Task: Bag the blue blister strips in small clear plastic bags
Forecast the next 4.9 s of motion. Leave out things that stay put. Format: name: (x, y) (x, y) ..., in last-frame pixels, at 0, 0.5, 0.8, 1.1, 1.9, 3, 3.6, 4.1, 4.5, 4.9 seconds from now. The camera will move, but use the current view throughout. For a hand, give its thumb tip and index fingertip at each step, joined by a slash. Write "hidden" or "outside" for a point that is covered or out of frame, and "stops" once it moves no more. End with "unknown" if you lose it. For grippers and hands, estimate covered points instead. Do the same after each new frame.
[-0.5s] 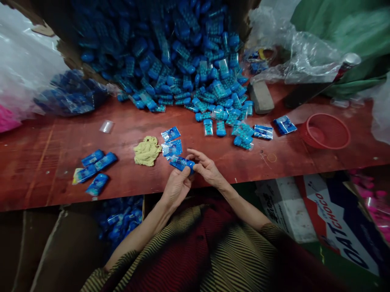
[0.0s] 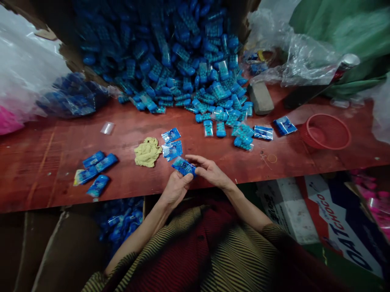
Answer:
blue container in printed sleeve: (184, 168) (180, 164) (179, 166) (182, 168) (183, 170) (97, 174) stops
blue printed plastic sleeve: hidden hidden hidden hidden hidden (160, 154) (160, 154) (164, 155) (161, 161) (158, 169)
left hand: (195, 173)/(194, 164) (184, 163)/(186, 160) (185, 166)/(184, 165) (185, 169)/(189, 169) (187, 171)/(191, 171) (150, 160)/(144, 151) (147, 152)/(144, 142) (174, 160)/(172, 150) (173, 160)/(161, 150) (175, 156)/(174, 157)
right hand: (194, 170)/(184, 157) (187, 171)/(184, 155) (185, 174)/(184, 154) (186, 181)/(183, 153) (185, 182)/(181, 159) (173, 154)/(172, 151) (159, 165)/(152, 152) (178, 156)/(175, 148) (186, 157)/(181, 150) (181, 160)/(176, 154)

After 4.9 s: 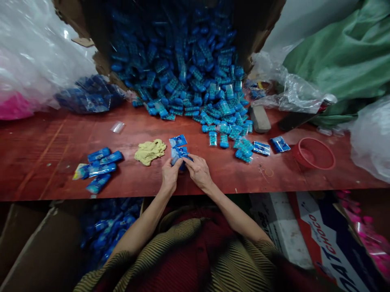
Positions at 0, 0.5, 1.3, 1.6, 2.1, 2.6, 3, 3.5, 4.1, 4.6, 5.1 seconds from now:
blue blister-pattern container: (244, 156) (244, 156) (244, 156) (244, 156) (244, 156) (244, 156) (244, 156) (244, 152) (210, 158) (203, 167) (203, 166)
blue blister-pattern container: (243, 148) (243, 148) (243, 148) (243, 148) (243, 148) (243, 148) (243, 148) (243, 145) (228, 159) stops
blue printed plastic sleeve: (181, 161) (169, 173) (186, 163) (195, 165) (195, 162) (211, 154) (227, 153) (217, 156) (202, 159) (199, 161) (196, 158)
left hand: (182, 159)/(180, 160) (169, 168)/(167, 167) (169, 155)/(163, 148) (160, 152)/(157, 144) (186, 161)/(184, 162) (191, 155)/(188, 156) (192, 157)/(190, 156) (188, 160)/(187, 165) (182, 163)/(184, 168) stops
right hand: (186, 164)/(182, 158) (180, 163)/(179, 150) (188, 159)/(187, 162) (194, 159)/(193, 163) (189, 161)/(188, 164) (192, 154)/(193, 161) (194, 153)/(195, 163) (238, 148)/(242, 142) (207, 161)/(206, 152) (203, 168)/(199, 160) (202, 168)/(199, 159)

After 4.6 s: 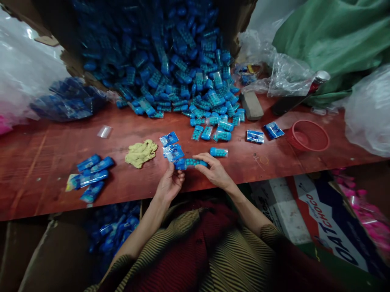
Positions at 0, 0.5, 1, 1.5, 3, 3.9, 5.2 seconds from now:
blue blister-pattern container: (195, 164) (194, 163) (194, 163) (193, 163) (183, 168) (185, 170) (174, 170)
blue printed plastic sleeve: (180, 165) (178, 164) (177, 164) (177, 164) (180, 163) (184, 168) (173, 169)
left hand: (173, 161)/(177, 167) (171, 161)/(175, 167) (170, 161)/(174, 166) (169, 160)/(174, 164) (184, 169)/(186, 164) (189, 172)/(192, 166) (176, 170)/(178, 165)
right hand: (195, 165)/(190, 158) (194, 166)/(190, 157) (193, 167)/(190, 157) (192, 167)/(189, 158) (186, 184)/(181, 152) (191, 184)/(183, 152) (187, 176)/(178, 158)

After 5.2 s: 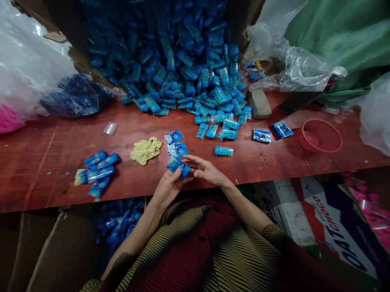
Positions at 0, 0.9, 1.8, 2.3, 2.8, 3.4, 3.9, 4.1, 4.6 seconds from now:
blue blister-pattern container: (179, 167) (122, 170) stops
blue printed plastic sleeve: (177, 166) (122, 170) stops
blue printed plastic sleeve: hidden (178, 154) hidden hidden (177, 151) (180, 157) (183, 159) stops
crumpled yellow cloth: (146, 150) (150, 145) (152, 146) (156, 148) (153, 153) stops
left hand: (181, 167)/(183, 163) (157, 151)/(146, 141) (154, 152)/(144, 144) (155, 151)/(151, 144) (171, 159)/(167, 155) (183, 159)/(180, 159) (184, 158)/(181, 157) (185, 156)/(182, 158) (180, 157)/(180, 163)
right hand: (192, 174)/(183, 156) (180, 161)/(178, 151) (168, 152)/(167, 144) (171, 161)/(165, 152) (184, 152)/(183, 152) (183, 159)/(184, 162) (183, 157)/(185, 162) (185, 155)/(188, 163) (199, 156)/(197, 153)

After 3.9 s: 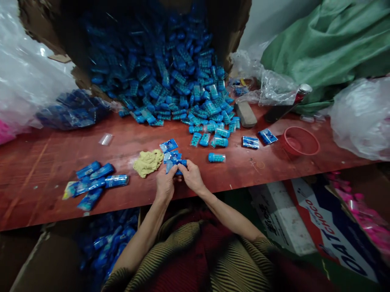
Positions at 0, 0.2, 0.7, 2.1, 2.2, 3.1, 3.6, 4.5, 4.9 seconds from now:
blue blister-pattern container: (217, 157) (217, 157) (217, 157) (196, 163) (196, 163) (184, 174) (185, 175) (185, 174) (126, 166)
blue printed plastic sleeve: (179, 166) (179, 167) (179, 169) (181, 173) (180, 173) (178, 168) (182, 171) (183, 173) (126, 166)
left hand: (180, 165)/(176, 165) (180, 163)/(178, 165) (176, 165)/(176, 171) (175, 167)/(178, 175) (175, 167)/(178, 174) (178, 167)/(178, 168) (182, 174)/(187, 170) (189, 174)/(192, 172) (117, 174)/(132, 165)
right hand: (179, 164)/(180, 170) (180, 162)/(184, 170) (194, 163)/(191, 161) (202, 162)/(202, 153) (202, 163)/(202, 154) (189, 180)/(186, 173) (192, 185)/(187, 158) (193, 180)/(185, 164) (185, 169)/(181, 160)

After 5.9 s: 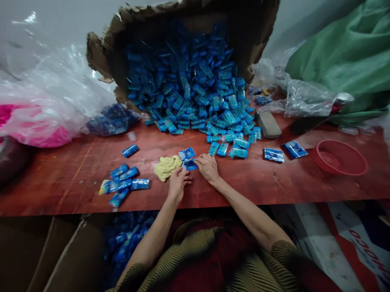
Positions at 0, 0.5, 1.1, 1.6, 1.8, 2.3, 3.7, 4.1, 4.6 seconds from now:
blue blister-pattern container: (213, 148) (213, 148) (213, 148) (214, 150) (208, 155) (208, 163) (207, 174) stops
blue printed plastic sleeve: (190, 165) (194, 169) (195, 170) (198, 176) (196, 177) (192, 178) stops
left hand: (189, 167)/(186, 168) (195, 168)/(193, 166) (197, 167)/(195, 167) (193, 171)/(191, 174) (191, 173)/(191, 177) (190, 174)/(190, 179) (187, 173)/(189, 176) stops
right hand: (194, 162)/(194, 163) (196, 169)/(195, 165) (198, 166)/(201, 174) (212, 150)/(211, 148) (209, 155)/(210, 149) (210, 164)/(203, 154) (207, 178)/(205, 171) (208, 180)/(205, 171) (208, 182)/(204, 171)

